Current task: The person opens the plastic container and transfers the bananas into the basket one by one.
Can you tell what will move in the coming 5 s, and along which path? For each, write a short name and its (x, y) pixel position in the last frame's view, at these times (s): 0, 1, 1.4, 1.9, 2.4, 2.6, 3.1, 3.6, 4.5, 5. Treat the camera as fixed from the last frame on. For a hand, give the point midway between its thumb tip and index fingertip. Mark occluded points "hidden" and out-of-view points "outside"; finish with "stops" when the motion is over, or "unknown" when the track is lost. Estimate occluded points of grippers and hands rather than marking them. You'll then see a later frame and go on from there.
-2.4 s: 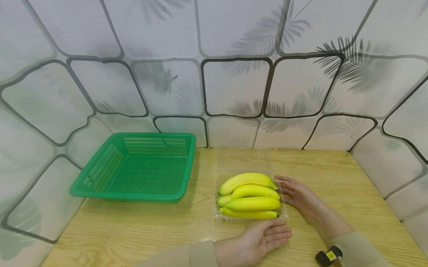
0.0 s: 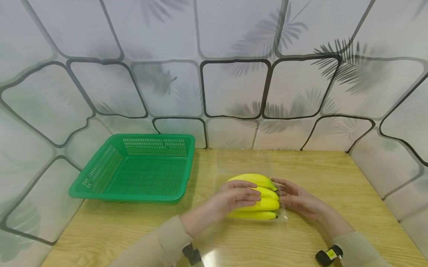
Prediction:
yellow banana: (249, 178) (249, 178) (249, 178) (249, 178) (248, 180) (247, 180) (247, 180) (245, 178) (243, 173) (244, 168)
left hand: (254, 189) (237, 172) (234, 174) (234, 179) (234, 182) (234, 184) (234, 184) (233, 179) (228, 170) (228, 166)

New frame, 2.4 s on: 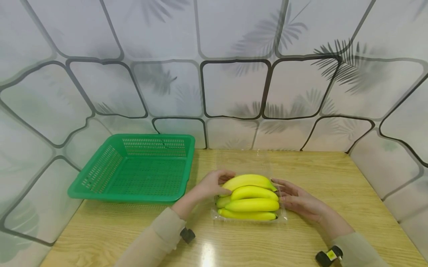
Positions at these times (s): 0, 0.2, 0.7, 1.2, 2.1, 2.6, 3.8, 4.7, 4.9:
yellow banana: (247, 180) (247, 180) (247, 180) (245, 178) (243, 173) (244, 169) (223, 160) (184, 154) (178, 153)
left hand: (234, 182) (234, 184) (234, 184) (233, 179) (228, 170) (227, 166) (205, 158) (166, 153) (162, 152)

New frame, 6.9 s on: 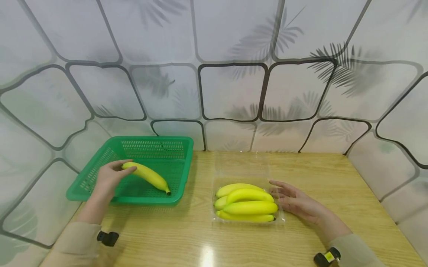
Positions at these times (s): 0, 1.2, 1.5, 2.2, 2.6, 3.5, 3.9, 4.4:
yellow banana: (147, 174) (149, 183) stops
left hand: (134, 163) (142, 151) (151, 152) (172, 155) (183, 160) (207, 171) (216, 176) (226, 183)

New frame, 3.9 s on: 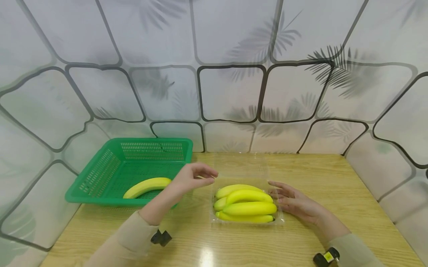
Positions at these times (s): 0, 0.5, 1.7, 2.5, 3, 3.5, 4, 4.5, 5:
left hand: (216, 177) (225, 184) (236, 187) (242, 189) (246, 192) (246, 194) (246, 193) (245, 191) (245, 190)

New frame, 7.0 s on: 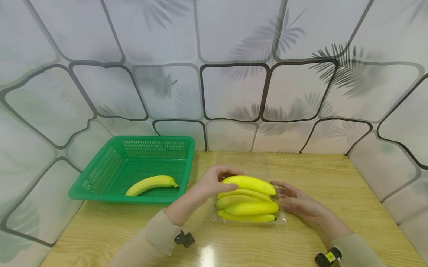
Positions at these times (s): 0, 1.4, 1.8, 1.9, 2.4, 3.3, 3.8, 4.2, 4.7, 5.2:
yellow banana: (247, 182) (209, 169) (192, 166) (184, 164) (168, 164) (154, 166) (152, 172) (156, 182) (156, 193) (156, 193)
left hand: (241, 180) (202, 168) (185, 164) (179, 163) (162, 162) (149, 165) (149, 166) (149, 167) (149, 165) (153, 161)

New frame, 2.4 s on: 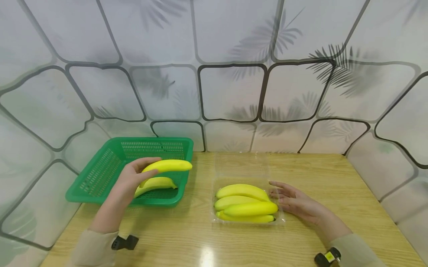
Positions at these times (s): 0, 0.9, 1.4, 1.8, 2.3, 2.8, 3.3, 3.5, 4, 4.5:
yellow banana: (165, 165) (152, 167) (150, 173) (153, 183) (154, 194) stops
left hand: (160, 163) (147, 166) (147, 167) (147, 168) (147, 166) (151, 162) (160, 162) (164, 162) (176, 166) (187, 171)

